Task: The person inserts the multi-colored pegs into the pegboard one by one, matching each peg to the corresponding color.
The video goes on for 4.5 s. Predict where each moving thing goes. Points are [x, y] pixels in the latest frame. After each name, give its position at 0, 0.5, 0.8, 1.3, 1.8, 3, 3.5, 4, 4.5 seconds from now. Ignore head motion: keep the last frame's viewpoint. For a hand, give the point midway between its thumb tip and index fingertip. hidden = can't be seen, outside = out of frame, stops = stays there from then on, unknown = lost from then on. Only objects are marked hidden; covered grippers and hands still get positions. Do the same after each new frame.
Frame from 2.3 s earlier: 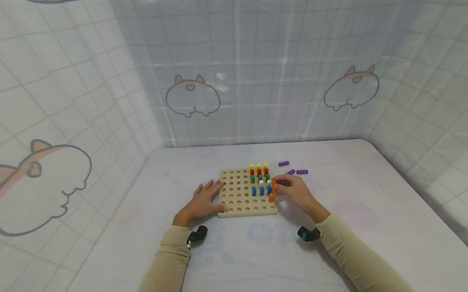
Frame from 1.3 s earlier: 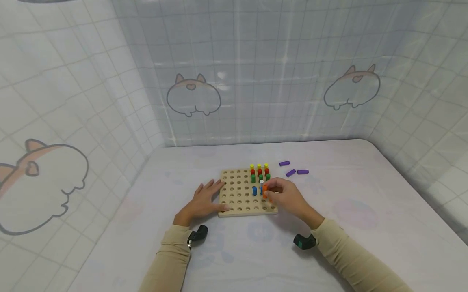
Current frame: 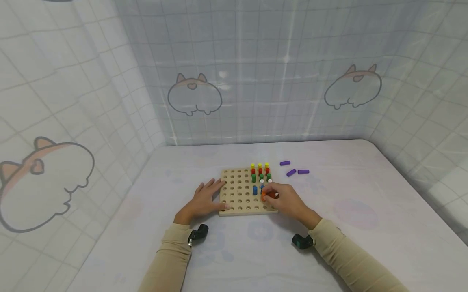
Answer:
purple peg: [303, 171] [303, 171] [303, 171] [303, 171] [304, 171] [304, 167] [300, 167] [291, 176] [284, 190]
right hand: [257, 197] [272, 180] [286, 173] [300, 166] [303, 167] [300, 167] [296, 166] [286, 175] [279, 190]

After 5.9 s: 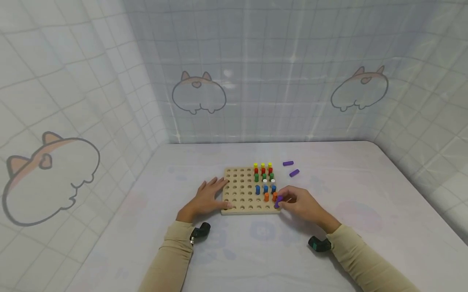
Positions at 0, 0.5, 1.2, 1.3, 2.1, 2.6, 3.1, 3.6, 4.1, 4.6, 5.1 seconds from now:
right hand: [271, 203] [269, 204] [278, 195] [280, 191] [293, 169] [292, 170] [289, 174] [290, 173] [291, 172] stops

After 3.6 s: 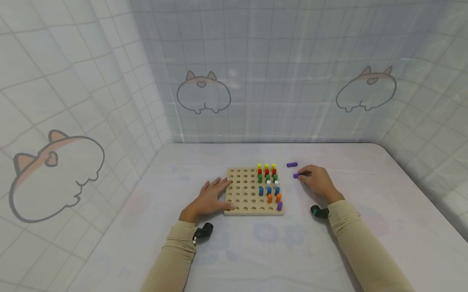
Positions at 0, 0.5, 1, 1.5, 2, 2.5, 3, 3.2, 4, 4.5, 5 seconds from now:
purple peg: [297, 175] [298, 174] [298, 170] [296, 171] [294, 170] [288, 172] [283, 172] [281, 174] [281, 179] [282, 180] [280, 187]
right hand: [294, 176] [295, 175] [295, 173] [293, 172] [290, 171] [284, 172] [277, 173] [275, 174] [275, 177] [277, 179] [275, 185]

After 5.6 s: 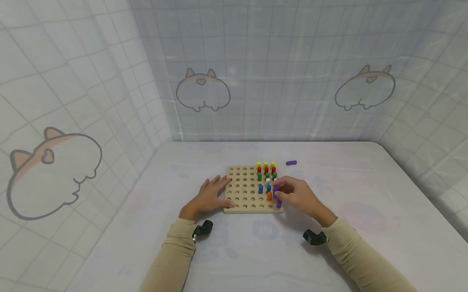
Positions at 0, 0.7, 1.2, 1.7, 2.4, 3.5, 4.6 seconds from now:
purple peg: [276, 191] [273, 197] [271, 200] [270, 203] stops
right hand: [268, 191] [267, 198] [265, 202] [263, 204] [268, 198] [288, 176] [291, 162]

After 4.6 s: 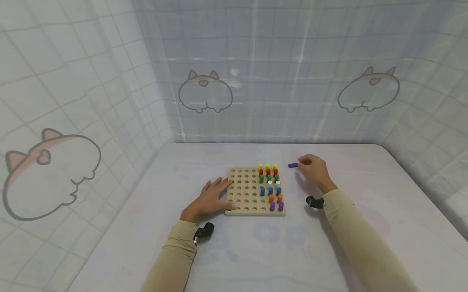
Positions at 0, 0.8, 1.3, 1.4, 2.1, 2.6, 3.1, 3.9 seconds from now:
purple peg: [293, 165] [292, 165] [292, 165] [292, 165] [295, 161] [296, 170] [290, 175] [284, 181]
right hand: [294, 163] [288, 166] [289, 167] [290, 166] [291, 164] [290, 168] [285, 171] [278, 178]

